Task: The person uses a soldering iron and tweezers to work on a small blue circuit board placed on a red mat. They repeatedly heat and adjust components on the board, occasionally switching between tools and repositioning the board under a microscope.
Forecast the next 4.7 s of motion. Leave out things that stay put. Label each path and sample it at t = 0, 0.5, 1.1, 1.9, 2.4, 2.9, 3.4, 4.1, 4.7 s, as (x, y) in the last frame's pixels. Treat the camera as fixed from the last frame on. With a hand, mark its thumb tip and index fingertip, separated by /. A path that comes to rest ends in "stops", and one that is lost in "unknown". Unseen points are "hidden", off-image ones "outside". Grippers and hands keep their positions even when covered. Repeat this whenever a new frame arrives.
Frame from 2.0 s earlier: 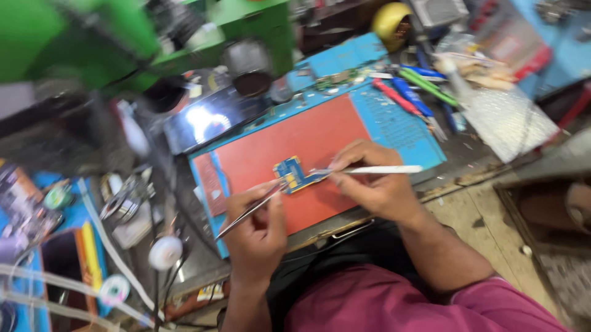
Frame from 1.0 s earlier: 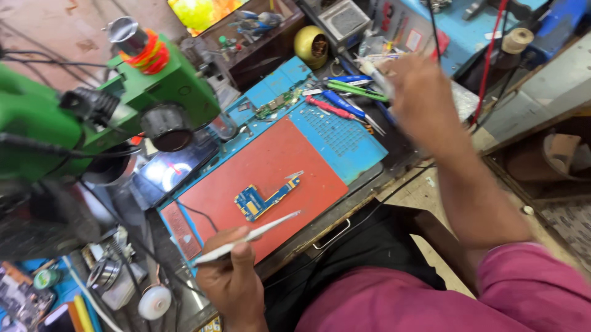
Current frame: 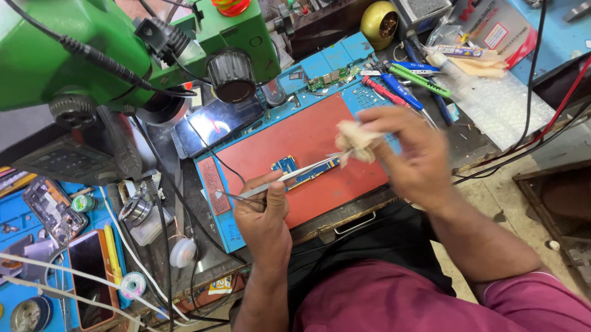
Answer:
straight metal tweezers: (238, 197) (250, 224) (267, 261) (320, 173) (352, 120) (375, 97) (320, 128) (208, 192) (213, 222)
flat-handled scalpel: (288, 176) (270, 213) (274, 245) (324, 182) (354, 145) (384, 88) (403, 60) (419, 63) (419, 63)
fine-tipped metal tweezers: hidden hidden hidden hidden (397, 69) (425, 72) (447, 74) (468, 51) (524, 55)
stained crumpled beige cloth: (356, 141) (332, 207) (341, 217) hidden hidden hidden (483, 53) stops
folded beige cloth: (478, 65) (478, 65) (478, 65) hidden hidden hidden hidden (448, 67) (417, 65)
left hand: (278, 183)/(279, 176) (304, 209)/(297, 203) (307, 231)/(289, 229) (292, 229)/(283, 211) (354, 161)/(343, 147) (384, 113)/(370, 103) (411, 69)/(395, 64) (205, 188)/(232, 182) (245, 216)/(226, 210)
right hand: (371, 139)/(369, 128) (336, 206)/(327, 190) (333, 230)/(330, 203) (454, 62)/(453, 50) (428, 76)/(420, 59) (442, 90)/(443, 69) (478, 84)/(460, 66) (463, 53)/(461, 45) (473, 44)/(470, 58)

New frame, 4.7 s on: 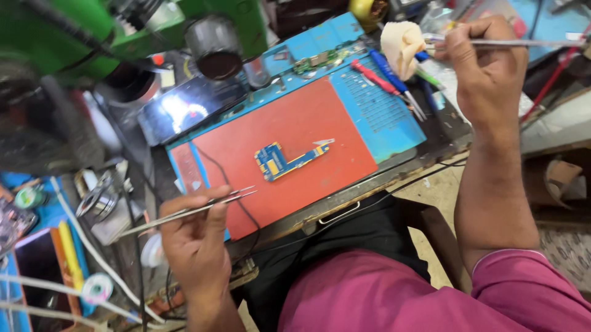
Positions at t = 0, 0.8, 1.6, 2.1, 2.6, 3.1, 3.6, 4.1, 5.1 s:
straight metal tweezers: (185, 213) (199, 221) (198, 221) (202, 188) (229, 189) stops
fine-tipped metal tweezers: (503, 42) (483, 39) (485, 42) (412, 96) (344, 144) (345, 149) (344, 151) (343, 151) (334, 154)
folded beige cloth: (402, 48) (426, 77) stops
left hand: (221, 206)/(199, 199) (234, 218)/(213, 211) (230, 216)/(211, 210) (237, 181)/(219, 176) (259, 179)/(245, 177) (261, 181)/(247, 180) (260, 181)/(246, 180) (260, 181)/(246, 179) (256, 183)/(245, 182)
right hand: (456, 29)/(452, 44) (435, 60)/(450, 48) (445, 54)/(458, 46) (363, 117)/(373, 104) (306, 162)/(311, 150) (305, 167)/(311, 157) (304, 167)/(311, 158) (303, 167)/(311, 158) (298, 169)/(304, 162)

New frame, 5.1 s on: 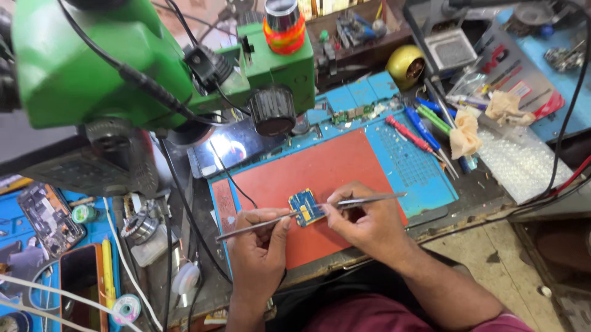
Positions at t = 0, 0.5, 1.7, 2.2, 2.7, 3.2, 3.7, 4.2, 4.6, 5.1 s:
right hand: (326, 211)/(333, 204) (325, 209)/(332, 202) (325, 203)/(329, 196) stops

